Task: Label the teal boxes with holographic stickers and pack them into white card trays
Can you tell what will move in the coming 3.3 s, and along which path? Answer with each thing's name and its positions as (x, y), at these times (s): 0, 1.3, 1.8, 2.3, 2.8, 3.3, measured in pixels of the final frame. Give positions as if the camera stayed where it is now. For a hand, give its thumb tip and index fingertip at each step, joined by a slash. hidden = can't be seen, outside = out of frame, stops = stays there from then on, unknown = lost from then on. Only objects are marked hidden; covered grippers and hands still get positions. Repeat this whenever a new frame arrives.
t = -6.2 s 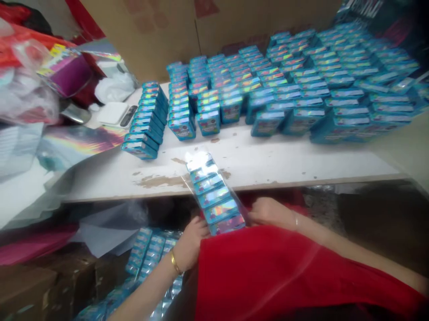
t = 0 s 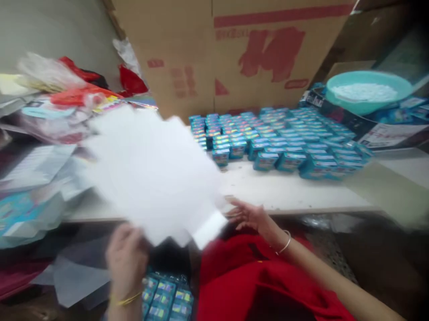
stack of white card blanks: hidden (247, 198) (235, 198) stops
white and teal card tray: hidden (248, 196) (256, 195) (265, 182) (250, 189) (248, 192)
right hand: (251, 206)/(232, 209) (271, 213)/(268, 220) (281, 212)/(275, 218) (293, 217)/(310, 199) (275, 216)/(268, 216) (275, 211)/(271, 214)

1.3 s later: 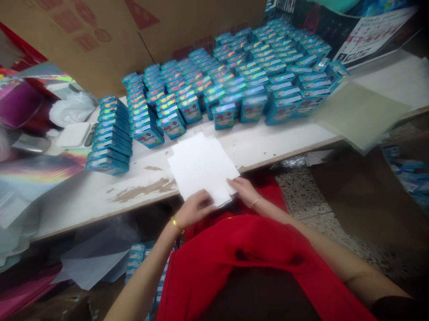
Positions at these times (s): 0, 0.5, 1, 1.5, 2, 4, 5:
stack of white card blanks: (202, 169) (204, 186) stops
white and teal card tray: (202, 168) (201, 168) (201, 153) (200, 161) (200, 164) (205, 151) (200, 144)
left hand: (218, 207)/(213, 208) (194, 184)/(195, 191) (180, 174)/(184, 179) (200, 209)/(201, 195) (187, 193)/(193, 192) (219, 182)/(198, 166) (217, 177)/(217, 183)
right hand: (227, 179)/(228, 185) (236, 176)/(235, 181) (238, 183)/(249, 161) (229, 182)/(225, 183) (227, 177)/(227, 180) (221, 184)/(214, 173) (227, 177)/(244, 152)

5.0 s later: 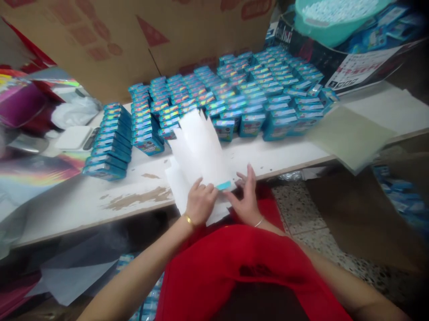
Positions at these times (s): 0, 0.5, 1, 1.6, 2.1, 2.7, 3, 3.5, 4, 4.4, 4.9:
white and teal card tray: (200, 156) (202, 161) (201, 172) (205, 166) (204, 168) (204, 168) (195, 170) (203, 176) (204, 176) (211, 170) (211, 170)
left hand: (215, 189)/(214, 195) (222, 197)/(229, 196) (201, 191)/(203, 187) (207, 177)/(204, 172) (201, 180)/(202, 178) (201, 181)/(202, 181) (201, 181)/(205, 182) (218, 188)/(224, 182) (221, 186)/(229, 181) (203, 189)/(205, 182) (204, 189)/(207, 187)
right hand: (225, 191)/(243, 167) (228, 193)/(230, 178) (227, 162)/(223, 160) (220, 182)/(216, 171) (226, 174)/(213, 163) (219, 177)/(210, 163) (222, 174)/(219, 157) (231, 176)/(233, 169) (234, 175)/(233, 164) (240, 166)/(241, 159) (237, 167)/(239, 160)

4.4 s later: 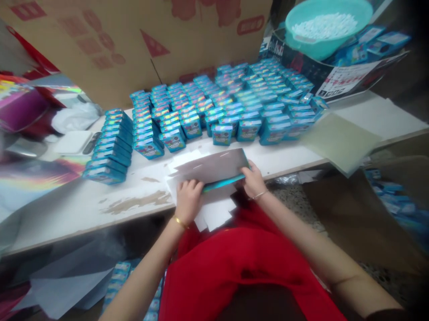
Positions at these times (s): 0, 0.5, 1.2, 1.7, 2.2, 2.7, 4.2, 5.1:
white and teal card tray: (212, 173) (211, 173) (208, 175) (209, 178) (209, 176) (205, 177) (203, 166) (203, 164)
left hand: (203, 191)/(206, 185) (204, 192)/(208, 190) (204, 191)/(216, 186) (210, 221)/(214, 203) (211, 218)/(215, 202) (204, 222)/(215, 202) (212, 189)/(193, 174) (209, 192)/(215, 185)
right hand: (239, 169)/(240, 162) (237, 170)/(239, 164) (234, 192)/(217, 187) (224, 199)/(226, 200) (219, 197)/(220, 196) (220, 194)/(215, 193) (218, 183)/(214, 173) (215, 190)/(213, 185)

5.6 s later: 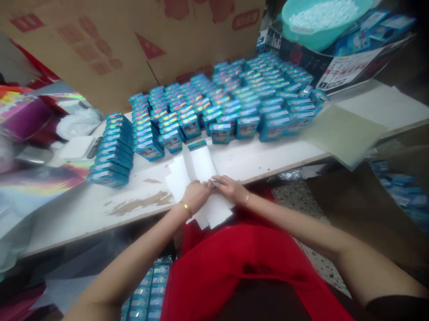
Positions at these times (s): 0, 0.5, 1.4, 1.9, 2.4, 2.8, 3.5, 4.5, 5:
white and teal card tray: (202, 163) (205, 163) (203, 149) (199, 146) (200, 153) (197, 164) (199, 166) (199, 161) (196, 164)
left hand: (206, 187)/(210, 181) (211, 191)/(218, 183) (218, 182)/(221, 177) (218, 179)/(219, 183) (217, 179)/(218, 183) (212, 182)/(214, 180) (201, 187)/(187, 178) (212, 191)/(212, 195) (221, 192)/(220, 194)
right hand: (217, 187)/(209, 183) (219, 180)/(220, 172) (224, 171)/(223, 161) (226, 171)/(225, 160) (226, 170)/(221, 167) (218, 187)/(215, 178) (212, 190)/(208, 179) (218, 186)/(216, 182) (218, 185)/(213, 176)

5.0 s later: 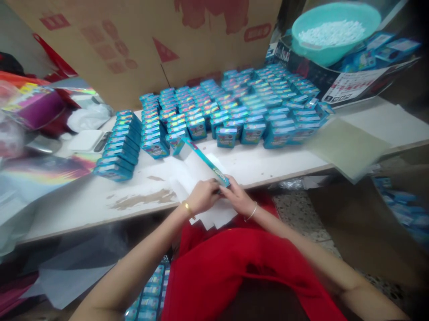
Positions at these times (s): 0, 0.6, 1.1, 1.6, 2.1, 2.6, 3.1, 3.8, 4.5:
white and teal card tray: (201, 164) (207, 176) (207, 177) (207, 177) (205, 176) (228, 190) (229, 214) (242, 181) (247, 173)
left hand: (224, 194)/(223, 196) (208, 193)/(204, 198) (209, 185)/(204, 185) (202, 193)/(204, 191) (203, 193)/(205, 194) (229, 184)/(231, 178) (216, 193)/(214, 192) (222, 139)/(230, 118) (228, 138)/(230, 117)
right hand: (222, 186)/(218, 178) (228, 164)/(226, 163) (223, 184)/(220, 171) (225, 180)/(221, 180) (223, 182)/(218, 176) (232, 175)/(224, 166) (225, 196)/(217, 196) (255, 175)/(248, 175) (256, 177)/(260, 164)

